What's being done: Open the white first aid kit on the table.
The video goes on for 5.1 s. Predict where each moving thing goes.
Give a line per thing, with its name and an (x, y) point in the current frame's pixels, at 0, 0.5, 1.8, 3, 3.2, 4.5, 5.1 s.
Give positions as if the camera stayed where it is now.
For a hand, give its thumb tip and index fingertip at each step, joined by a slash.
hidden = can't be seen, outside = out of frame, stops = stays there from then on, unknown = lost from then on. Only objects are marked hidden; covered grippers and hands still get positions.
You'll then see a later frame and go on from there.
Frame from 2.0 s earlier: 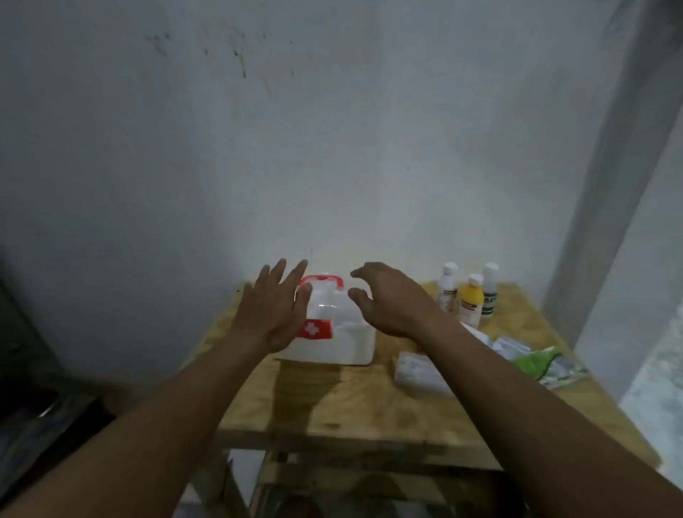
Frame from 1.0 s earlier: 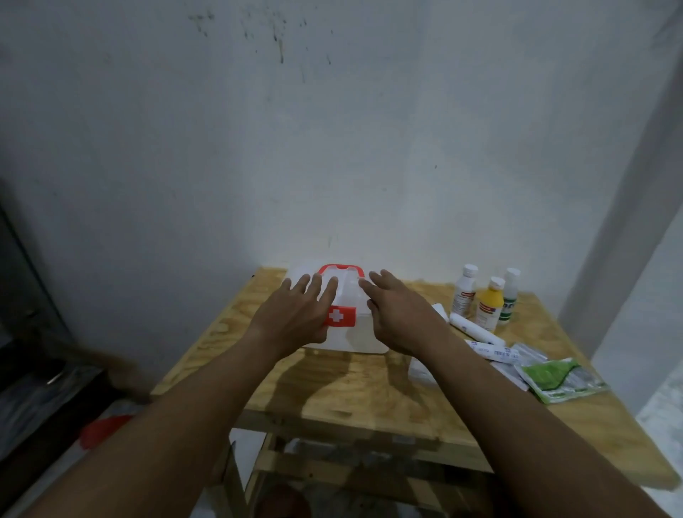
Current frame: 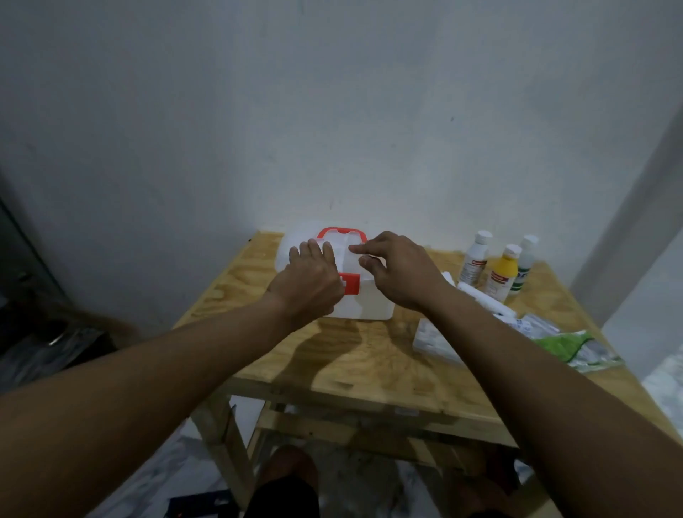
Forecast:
white first aid kit with red handle: (341, 276) (341, 278) (341, 274) (339, 276) (340, 275) (338, 289) (337, 300)
left hand: (329, 288)/(319, 245) (335, 283)/(343, 237) (324, 292)/(334, 247) (302, 267)/(312, 233) (297, 275)/(303, 232) (293, 215)/(287, 199) (297, 244)/(295, 242)
right hand: (362, 254)/(352, 244) (361, 253)/(353, 243) (364, 256)/(357, 244) (346, 256)/(354, 252) (350, 262)/(373, 236) (400, 244)/(416, 210) (401, 253)/(399, 245)

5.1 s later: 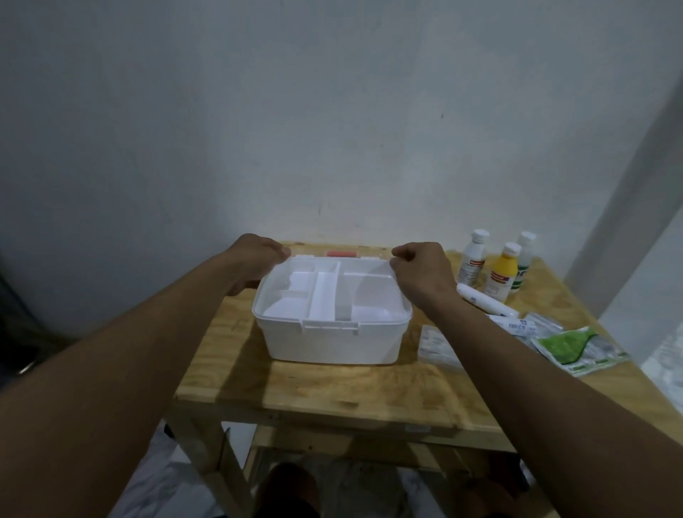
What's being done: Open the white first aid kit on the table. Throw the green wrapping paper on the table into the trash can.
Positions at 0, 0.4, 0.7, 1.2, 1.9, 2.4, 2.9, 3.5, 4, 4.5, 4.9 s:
green wrapper: (577, 349) (577, 349) (577, 349) (577, 349) (577, 349) (577, 349) (589, 349) (618, 297) (663, 283) (660, 365) (617, 446)
silver blister pack: (542, 325) (542, 325) (542, 325) (542, 325) (542, 325) (542, 325) (542, 325) (582, 321) (627, 317) outside (648, 385)
left hand: (289, 253)/(286, 251) (287, 250)/(282, 253) (272, 262)/(283, 252) (296, 253)/(295, 245) (496, 281)/(499, 280) (548, 365)/(536, 362) (576, 375)/(559, 368) (570, 341)/(572, 344) (592, 306)/(604, 311) (676, 299)/(668, 290) (643, 356)/(648, 358)
right hand: (398, 258)/(395, 249) (401, 269)/(394, 256) (399, 275)/(394, 262) (395, 260)/(401, 245) (560, 289)/(540, 273) (590, 354)/(605, 332) (648, 354)/(647, 354) outside outside outside outside

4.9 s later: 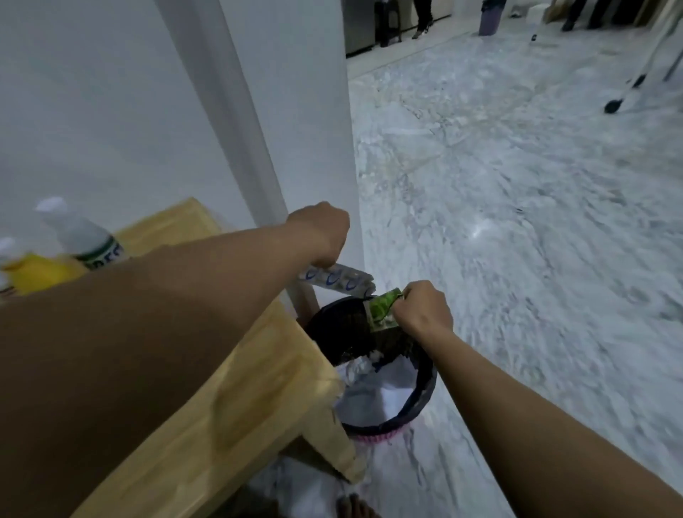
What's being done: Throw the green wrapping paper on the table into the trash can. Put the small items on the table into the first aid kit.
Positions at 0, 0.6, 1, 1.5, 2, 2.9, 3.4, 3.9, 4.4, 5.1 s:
green wrapper: (383, 310) (391, 340) (392, 368) stops
silver blister pack: (337, 280) (356, 312) (363, 363) hidden hidden hidden hidden hidden hidden hidden
left hand: (321, 254)/(327, 252) (337, 291)/(338, 287) (341, 282)/(341, 273) (149, 263)/(192, 259) outside unknown
right hand: (409, 308)/(409, 310) (419, 331)/(421, 329) (410, 309)/(411, 311) (313, 251)/(314, 236) outside outside outside unknown

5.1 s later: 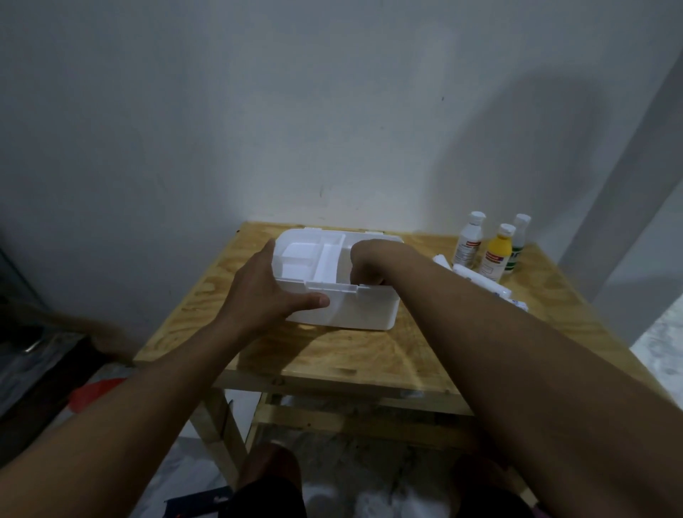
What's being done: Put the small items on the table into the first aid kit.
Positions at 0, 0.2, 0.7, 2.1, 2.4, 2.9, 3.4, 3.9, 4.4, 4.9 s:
red and white tape roll: (424, 278) (424, 278) (424, 278) (424, 278) (424, 278) (425, 281) (403, 252) (375, 214) (263, 253) (266, 261)
red and white tape roll: (446, 298) (446, 298) (446, 298) (446, 298) (446, 298) (442, 294) (457, 285) (437, 235) (317, 246) (285, 253)
left hand: (326, 296)/(297, 242) (327, 296)/(297, 242) (328, 294)/(297, 238) (420, 255)/(415, 233) (438, 268)/(429, 251) (430, 272)/(432, 258) (437, 264)/(430, 245) (384, 217)/(376, 208) (279, 256)/(266, 239) (268, 264)/(267, 252)
right hand: (354, 281)/(366, 278) (345, 285)/(355, 279) (341, 286)/(347, 279) (454, 255)/(444, 253) (448, 288)/(472, 288) (443, 291)/(456, 279) (455, 284)/(478, 287) (432, 238)/(450, 238) (309, 253)/(327, 247) (280, 259)/(290, 248)

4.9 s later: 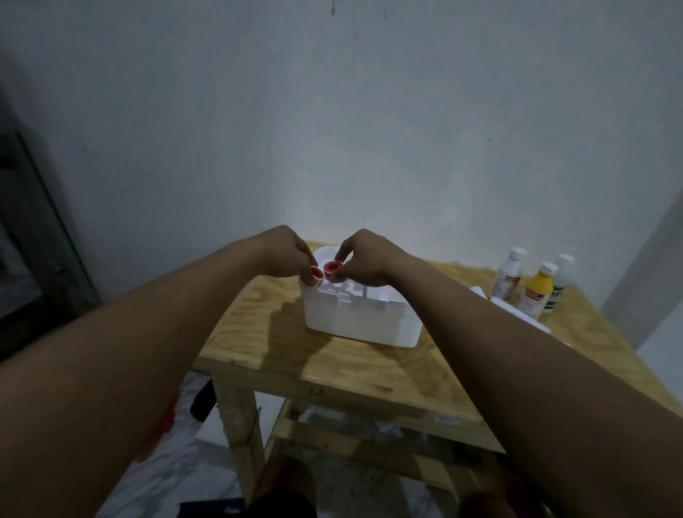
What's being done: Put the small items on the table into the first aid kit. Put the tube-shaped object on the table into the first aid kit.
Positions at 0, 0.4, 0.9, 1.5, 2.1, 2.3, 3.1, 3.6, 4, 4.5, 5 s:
short white gauze roll: (483, 296) (483, 296) (483, 296) (483, 296) (483, 296) (483, 296) (483, 296) (490, 303) (489, 305) (492, 280) (418, 223)
long white roll with blue print: (539, 341) (539, 341) (539, 341) (539, 341) (539, 341) (539, 341) (539, 341) (539, 338) (558, 347) (558, 330) (487, 263)
left hand: (318, 278)/(316, 267) (314, 274)/(319, 265) (320, 270)/(315, 266) (326, 274)/(319, 268) (312, 273)/(319, 269) (317, 260)/(323, 261) (492, 267)/(494, 271) (497, 294)/(484, 285) (501, 302)/(482, 285) (496, 280)/(485, 265) (429, 229)/(400, 216)
right hand: (329, 275)/(337, 266) (331, 283)/(339, 277) (333, 277)/(337, 269) (332, 277)/(337, 269) (331, 277)/(337, 270) (343, 267)/(343, 261) (520, 289)/(507, 287) (527, 332)/(551, 333) (532, 334)/(564, 333) (542, 320)/(570, 327) (478, 256)/(498, 261)

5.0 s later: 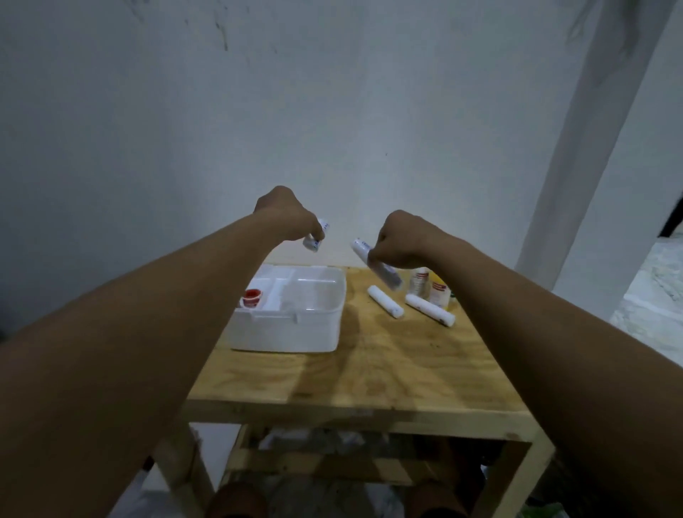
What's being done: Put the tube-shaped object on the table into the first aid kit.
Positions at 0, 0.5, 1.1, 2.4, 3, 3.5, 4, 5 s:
short white gauze roll: (316, 235) (240, 265) (246, 283) stops
long white roll with blue print: (376, 264) (276, 272) (271, 295) (276, 284) stops
white tube-shaped roll: (386, 301) (386, 301) (386, 301) (386, 301) (386, 301) (379, 297) (345, 245) (294, 298)
left hand: (327, 240)/(303, 230) (257, 267)/(235, 256) (263, 278)/(243, 267) (271, 268)/(259, 262) (320, 291)/(314, 289) (303, 327)/(293, 305) (298, 322)/(286, 298) (276, 334)/(270, 300)
right hand: (370, 258)/(388, 260) (279, 266)/(289, 266) (268, 281)/(280, 278) (307, 264)/(310, 263) (378, 274)/(377, 279) (383, 294)/(383, 292) (335, 236)/(354, 248) (305, 305)/(294, 301)

